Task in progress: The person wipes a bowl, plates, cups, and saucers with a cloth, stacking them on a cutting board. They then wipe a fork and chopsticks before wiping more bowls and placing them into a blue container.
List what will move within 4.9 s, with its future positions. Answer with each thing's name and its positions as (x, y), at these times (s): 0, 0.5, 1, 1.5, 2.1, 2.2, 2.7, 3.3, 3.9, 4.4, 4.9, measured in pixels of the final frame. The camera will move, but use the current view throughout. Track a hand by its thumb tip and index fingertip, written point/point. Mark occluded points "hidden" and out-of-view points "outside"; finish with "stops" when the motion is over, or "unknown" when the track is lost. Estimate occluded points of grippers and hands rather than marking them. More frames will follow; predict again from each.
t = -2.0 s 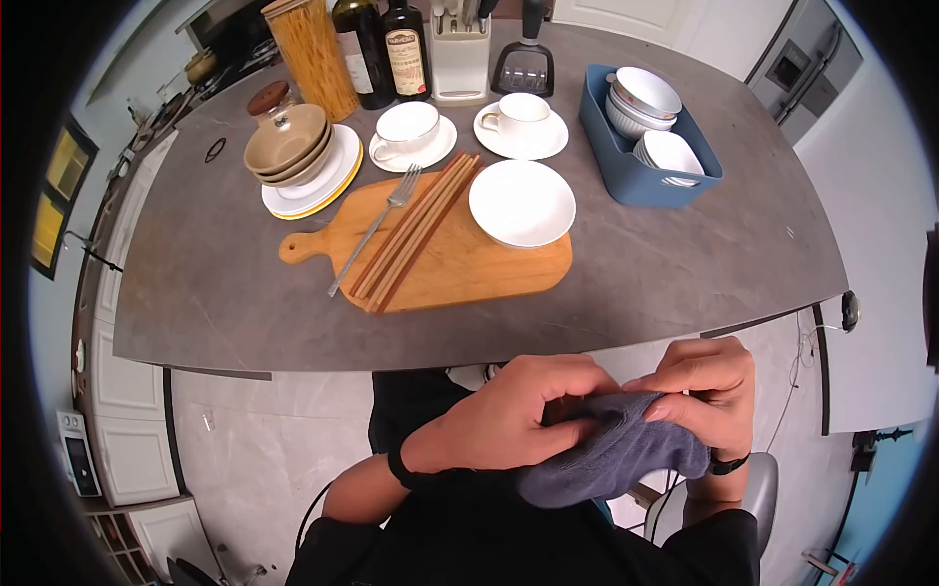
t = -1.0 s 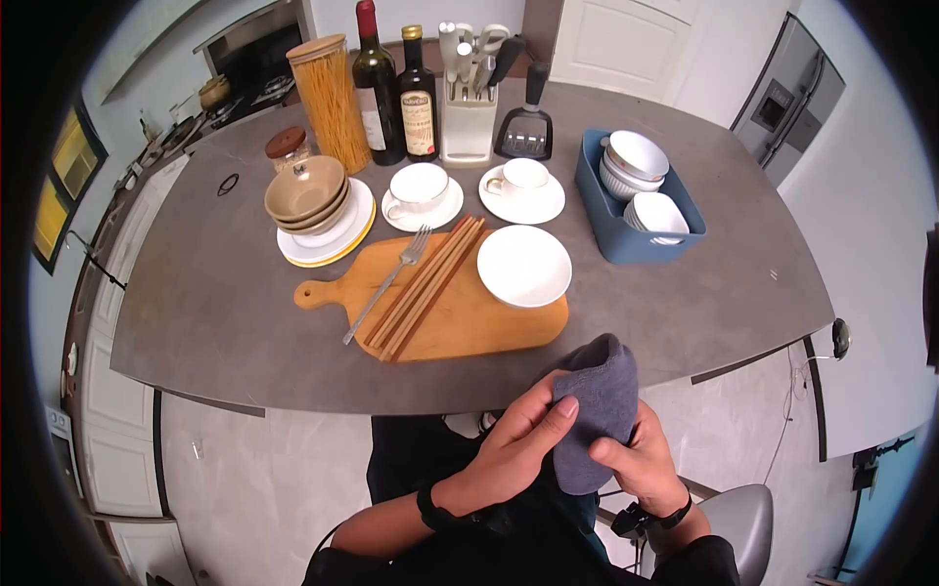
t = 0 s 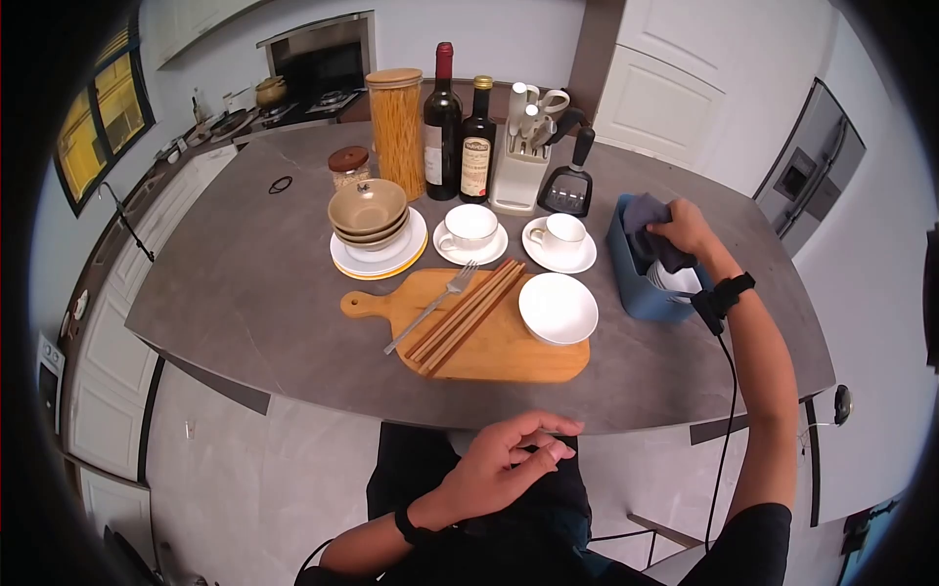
gray-purple cloth: (650, 229) (539, 450) (496, 411) (524, 497) (509, 489) (511, 480) (606, 409) (544, 449) (553, 513) (590, 478) (699, 381)
white bowl with red and orange pattern: (621, 274) (550, 352) (501, 457) (493, 444) (502, 452) (502, 440) (532, 440) (546, 435) (559, 430) (569, 293) (564, 302)
left hand: (557, 449)/(572, 429) (486, 394)/(506, 341) (451, 420)/(488, 389) (494, 505)/(486, 388) (487, 497)/(506, 397) (491, 482)/(508, 396) (479, 444)/(512, 414) (530, 498)/(534, 464) (540, 475)/(570, 459) (545, 338)/(572, 327) (536, 348)/(568, 330)
right hand: (649, 229)/(666, 222) (571, 445)/(566, 422) (530, 439)/(518, 414) (518, 500)/(511, 473) (513, 512)/(505, 484) (509, 509)/(508, 478) (591, 437)/(583, 402) (523, 497)/(517, 447) (575, 438)/(543, 428) (626, 436)/(585, 434) (711, 349)/(695, 337)

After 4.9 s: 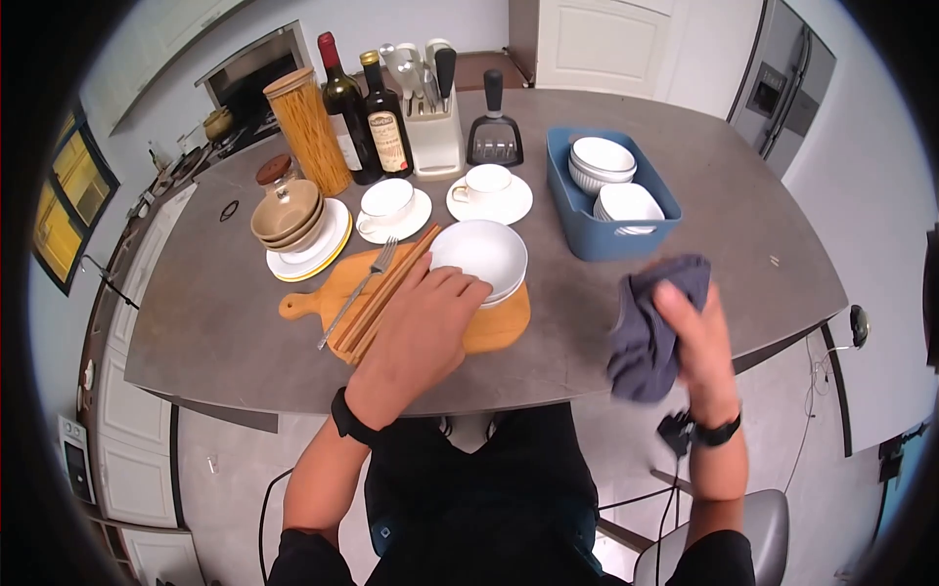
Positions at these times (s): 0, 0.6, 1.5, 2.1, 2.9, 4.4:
gray-purple cloth: (651, 328) (625, 180) (509, 449) (429, 460) (488, 490) (484, 450)
white bowl with red and orange pattern: (478, 259) (464, 280) stops
white bowl with blue rim and blue pattern: (603, 157) (586, 156) (406, 434) (410, 434) (428, 430) hidden
left hand: (448, 317)/(482, 290) (416, 388)/(426, 353) (347, 452)/(440, 393) (374, 479)/(428, 386) (433, 500)/(433, 373) (489, 505)/(498, 474)
right hand: (658, 284)/(639, 271) (601, 174)/(603, 155) (497, 442)/(553, 373) (451, 489)/(421, 452) (488, 479)/(476, 458) (464, 524)/(456, 475)

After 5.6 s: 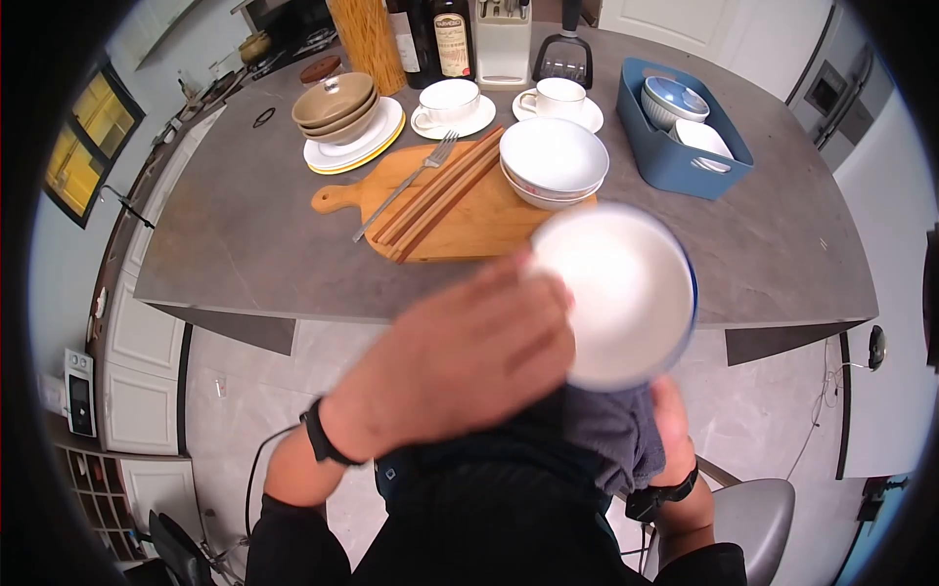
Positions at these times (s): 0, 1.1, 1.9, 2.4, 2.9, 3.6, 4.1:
gray-purple cloth: (612, 432) (715, 135) (589, 417) (491, 310) (513, 455) (563, 393) (540, 450)
white bowl with blue rim and blue pattern: (612, 297) (554, 155) stops
white bowl with blue and beige painted interior: (675, 97) (665, 95) (524, 289) (486, 354) (490, 360) (507, 362) (516, 376)
left hand: (529, 352)/(555, 338) (496, 243)/(546, 198) (522, 382)/(499, 224) (399, 348)/(514, 285) (403, 403)/(494, 299) (501, 461)/(495, 278) (503, 450)/(529, 312)
right hand: (648, 344)/(588, 337) (685, 109)/(678, 92) (564, 393)/(554, 370) (488, 400)/(476, 339) (527, 483)/(489, 438) (560, 379)/(540, 355) (524, 471)/(511, 417)

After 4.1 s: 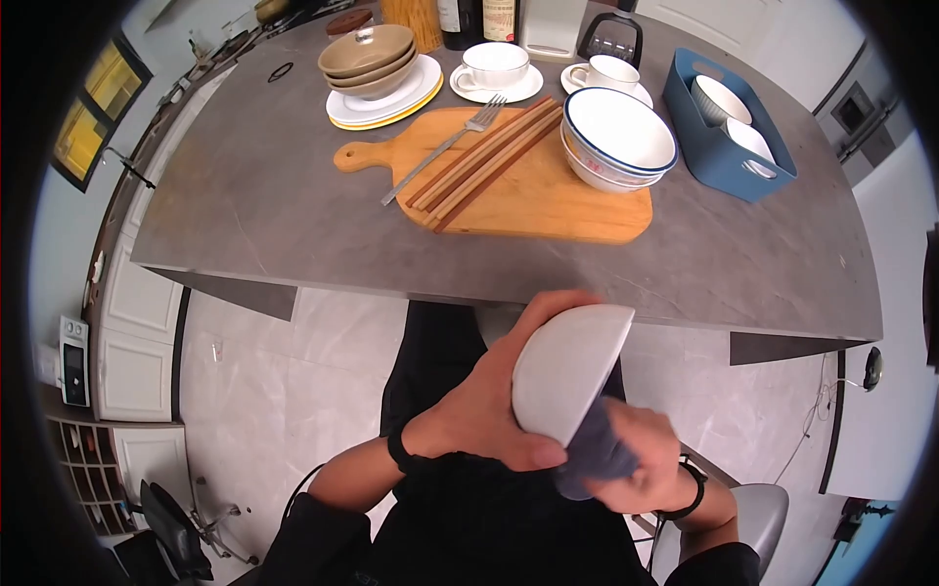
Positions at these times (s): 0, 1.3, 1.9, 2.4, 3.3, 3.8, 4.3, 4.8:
gray-purple cloth: (594, 451) (600, 370) (662, 325) (675, 417) (595, 458) (542, 360) (705, 346) (686, 436)
white bowl with blue and beige painted interior: (569, 369) (621, 363) (637, 399) (632, 367) (600, 341) (551, 309) (510, 299) (658, 334)
left hand: (571, 456)/(591, 300) (584, 422)/(599, 384) (601, 453)/(604, 431) (610, 451)/(624, 414) (572, 409)/(602, 394) (474, 357)/(555, 330) (483, 412)/(498, 361) (614, 399)/(625, 381)
right hand: (572, 473)/(568, 415) (563, 461)/(561, 396) (686, 324)/(644, 299) (686, 319)/(645, 298) (639, 365)/(582, 349) (533, 404)/(509, 392) (746, 336)/(709, 313) (687, 369)/(677, 378)

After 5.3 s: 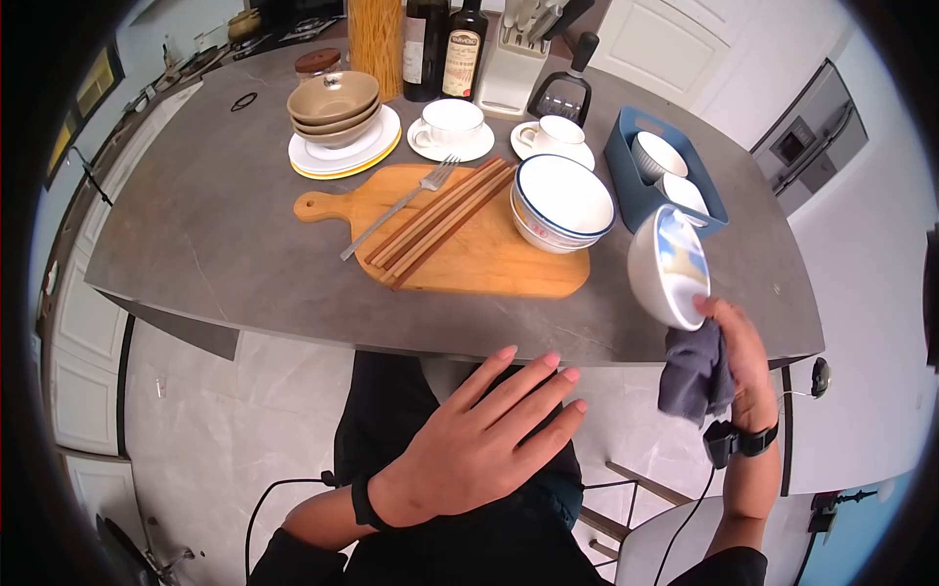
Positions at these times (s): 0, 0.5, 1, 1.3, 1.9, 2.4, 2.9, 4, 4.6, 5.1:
gray-purple cloth: (695, 372) (688, 274) (708, 230) (708, 184) (680, 284) (586, 467) (558, 344) (579, 394) (590, 419) (544, 457)
white bowl with blue and beige painted interior: (669, 267) (631, 165) (573, 183) stops
ribbed white bowl with dark rim: (659, 157) (659, 157) (659, 157) (659, 156) (689, 130) (530, 385) (500, 387) (508, 398) (495, 386) (515, 396)
left hand: (554, 430)/(571, 409) (541, 443)/(561, 416) (515, 439)/(533, 406) (542, 448)/(558, 416) (533, 431)/(547, 388) (522, 450)/(514, 317) (499, 443)/(504, 328) (495, 429)/(511, 336) (469, 415)/(494, 333) (529, 480)/(510, 324)
right hand: (701, 294)/(684, 310) (677, 188)/(662, 205) (661, 154)/(675, 199) (673, 159)/(682, 147) (704, 162)/(707, 158) (544, 475)/(563, 441) (522, 431)/(513, 377) (575, 439)/(566, 412) (588, 431)/(594, 397) (522, 436)/(521, 404)

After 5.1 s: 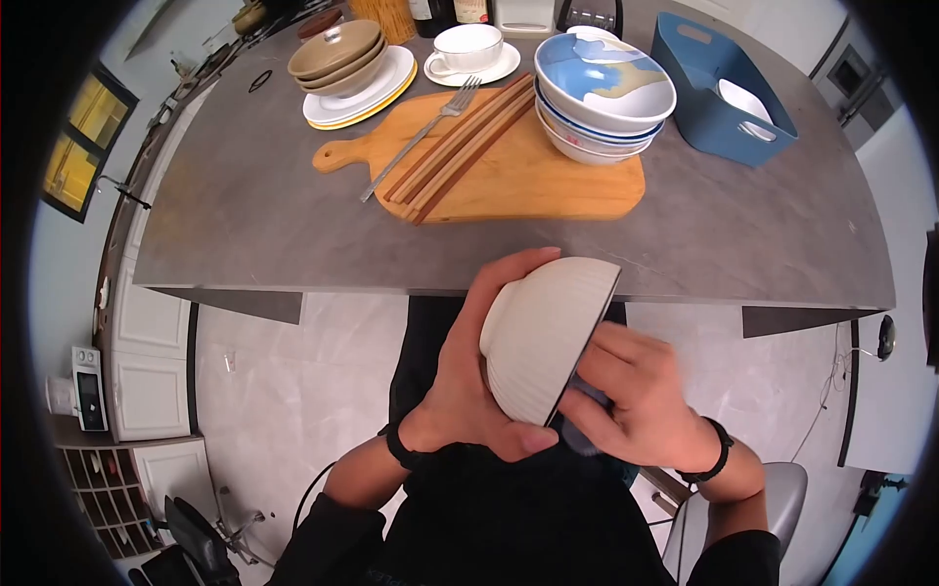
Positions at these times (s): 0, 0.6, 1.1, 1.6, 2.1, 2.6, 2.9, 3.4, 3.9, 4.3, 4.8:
gray-purple cloth: (584, 416) (618, 348) (594, 348) (611, 432) (679, 359) (552, 432) (671, 330) (618, 461) (726, 399) (755, 135) (762, 138)
ribbed white bowl with dark rim: (549, 340) (572, 349) (583, 388) (571, 357) (588, 323) (626, 353) (627, 417) (608, 323) (643, 283) (633, 34) (597, 47)
left hand: (556, 448)/(538, 250) (582, 415)/(570, 274) (521, 364)/(602, 327) (605, 446)/(561, 268) (507, 347)/(548, 294) (576, 431)/(584, 396) (580, 485)/(585, 458) (558, 412)/(594, 404) (588, 396)/(615, 388) (546, 398)/(625, 379) (547, 386)/(554, 287)
right hand: (559, 389)/(557, 350) (638, 326)/(654, 286) (607, 407)/(593, 386) (537, 461)/(553, 395) (686, 310)/(667, 279) (560, 447)/(540, 409) (663, 299)/(623, 278) (600, 404)/(574, 394) (702, 301)/(696, 332) (706, 50)/(719, 99) outside/(688, 80)

